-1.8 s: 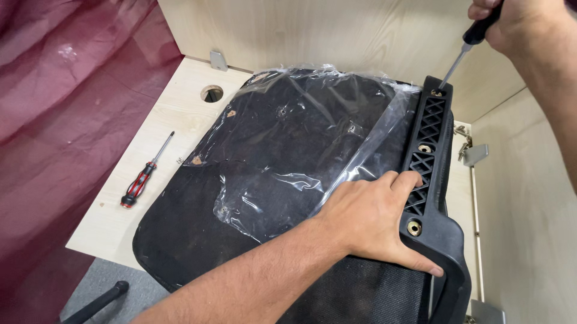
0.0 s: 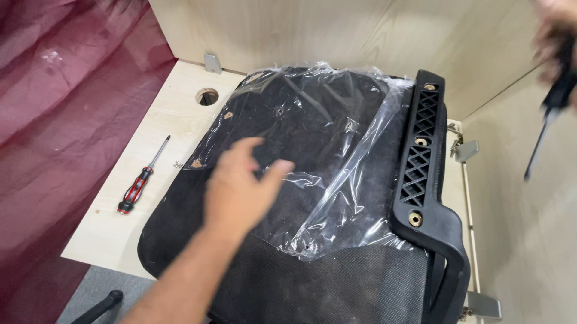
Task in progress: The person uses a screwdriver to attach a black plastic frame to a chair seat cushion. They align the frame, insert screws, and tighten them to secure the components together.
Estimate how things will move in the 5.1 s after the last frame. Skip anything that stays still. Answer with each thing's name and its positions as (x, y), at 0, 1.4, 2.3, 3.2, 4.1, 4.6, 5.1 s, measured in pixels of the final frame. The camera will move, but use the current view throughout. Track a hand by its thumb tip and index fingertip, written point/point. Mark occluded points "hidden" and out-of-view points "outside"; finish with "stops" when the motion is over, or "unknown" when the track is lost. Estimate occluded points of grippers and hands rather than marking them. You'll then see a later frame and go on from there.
black seat cushion with plastic wrap: (290, 193) (284, 242) (263, 306) (283, 256) (280, 243) stops
black plastic armrest frame: (422, 180) (440, 256) outside outside outside stops
black-handled screwdriver: (553, 106) (482, 259) outside outside outside outside outside
brass screw: (430, 87) (499, 186) outside outside outside outside outside
left hand: (285, 170)/(256, 146) (133, 224)/(139, 225) (212, 159)/(196, 165) (230, 144)/(217, 137) outside outside outside
right hand: (549, 51)/(541, 74) (488, 209)/(462, 204) outside outside outside outside outside

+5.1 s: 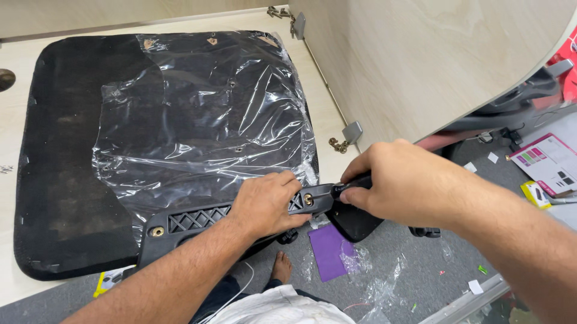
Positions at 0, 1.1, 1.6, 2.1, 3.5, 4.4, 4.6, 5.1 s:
black plastic armrest frame: (207, 221) (215, 232) (215, 232) (206, 225) (203, 225) (199, 223) (198, 219) (197, 216)
black-handled screwdriver: (344, 189) (355, 206) (348, 212) (348, 214) (338, 207) (340, 199) (335, 186) (334, 179)
brass screw: (308, 199) (319, 205) (319, 208) (311, 208) (307, 208) (303, 205) (299, 201) (298, 197)
left hand: (306, 220)/(295, 190) (308, 224)/(300, 195) (308, 227)/(301, 197) (302, 227)/(293, 199) (297, 227)/(290, 198) (298, 224)/(288, 195) (298, 224)/(289, 191) (300, 220)/(289, 188)
right hand: (340, 199)/(345, 185) (363, 219)/(362, 218) (377, 235)/(364, 203) (351, 222)/(348, 208) (358, 223)/(333, 201) (348, 204)/(358, 188) (342, 188)/(348, 151) (342, 182)/(359, 154)

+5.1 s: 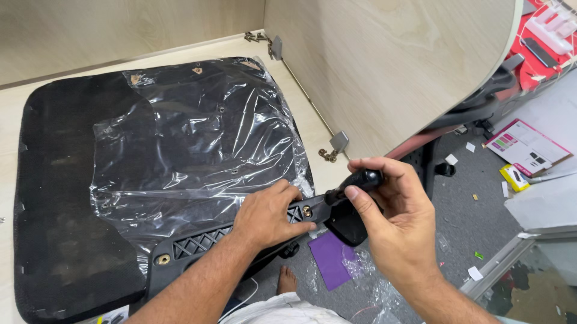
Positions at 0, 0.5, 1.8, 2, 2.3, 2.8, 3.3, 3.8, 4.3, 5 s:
black-handled screwdriver: (344, 191) (343, 194) (347, 194) (347, 189) (348, 191) (346, 188) (348, 193) (370, 195) (381, 221) (361, 195)
left hand: (313, 232)/(297, 202) (314, 231)/(297, 202) (314, 230)/(295, 202) (314, 230)/(295, 202) (314, 231)/(296, 202) (314, 229)/(296, 200) (314, 226)/(303, 199) (306, 213)/(306, 207) stops
right hand: (352, 193)/(365, 164) (351, 194)/(360, 164) (366, 193)/(364, 161) (361, 189)/(369, 160) (365, 186)/(365, 158) (358, 181)/(361, 150) (353, 190)/(350, 170) (379, 190)/(399, 168) (384, 201)/(396, 176) (374, 195)/(387, 165)

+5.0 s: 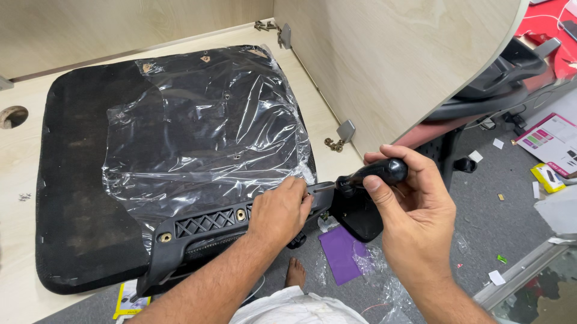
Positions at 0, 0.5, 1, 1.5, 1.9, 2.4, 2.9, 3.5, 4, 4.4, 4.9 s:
black-handled screwdriver: (356, 181) (347, 185) (336, 173) (332, 180) (327, 185) (334, 170) (328, 177) (324, 172) (329, 168) stops
right hand: (369, 180)/(383, 150) (355, 187)/(367, 157) (340, 177)/(348, 144) (335, 185)/(335, 153) (330, 184)/(325, 157) (333, 167)/(337, 137) (324, 181)/(324, 152) (327, 178)/(323, 144) (335, 166)/(332, 139) (336, 175)/(330, 146) (324, 177)/(325, 146)

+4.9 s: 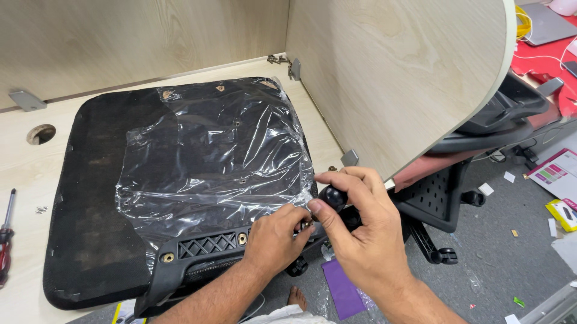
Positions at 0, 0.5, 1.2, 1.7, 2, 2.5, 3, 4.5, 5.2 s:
black plastic armrest frame: (215, 247) (215, 248) (215, 249) (214, 248) (214, 247) (215, 248) (229, 265) (216, 240) (212, 237)
black-handled screwdriver: (329, 200) (326, 202) (326, 200) (324, 208) (326, 202) (343, 203) (351, 223) (342, 236) (341, 234)
left hand: (313, 229)/(306, 221) (311, 232)/(304, 225) (309, 232)/(307, 223) (312, 229)/(305, 221) (314, 228)/(304, 221) (308, 231)/(305, 225) (309, 229)/(319, 218) (324, 225)/(306, 223) (323, 217)/(310, 213)
right hand: (321, 205)/(324, 175) (330, 203)/(325, 175) (324, 205)/(324, 174) (316, 208)/(322, 183) (315, 207)/(323, 178) (351, 199)/(357, 167) (338, 223)/(338, 201) (323, 245)/(322, 208) (322, 244)/(322, 206)

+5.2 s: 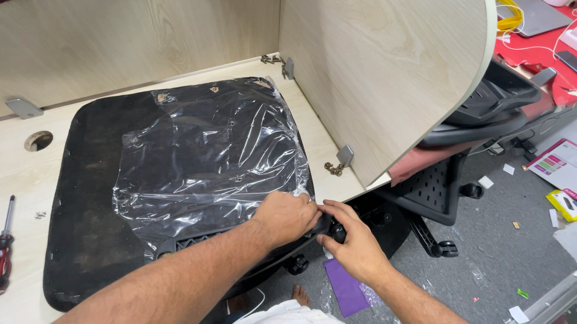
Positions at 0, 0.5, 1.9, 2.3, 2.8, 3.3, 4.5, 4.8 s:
left hand: (319, 215)/(307, 211) (313, 225)/(305, 214) (308, 228)/(304, 215) (311, 230)/(303, 211) (313, 213)/(295, 213) (307, 221)/(297, 213) (316, 218)/(295, 221) (309, 231)/(308, 215)

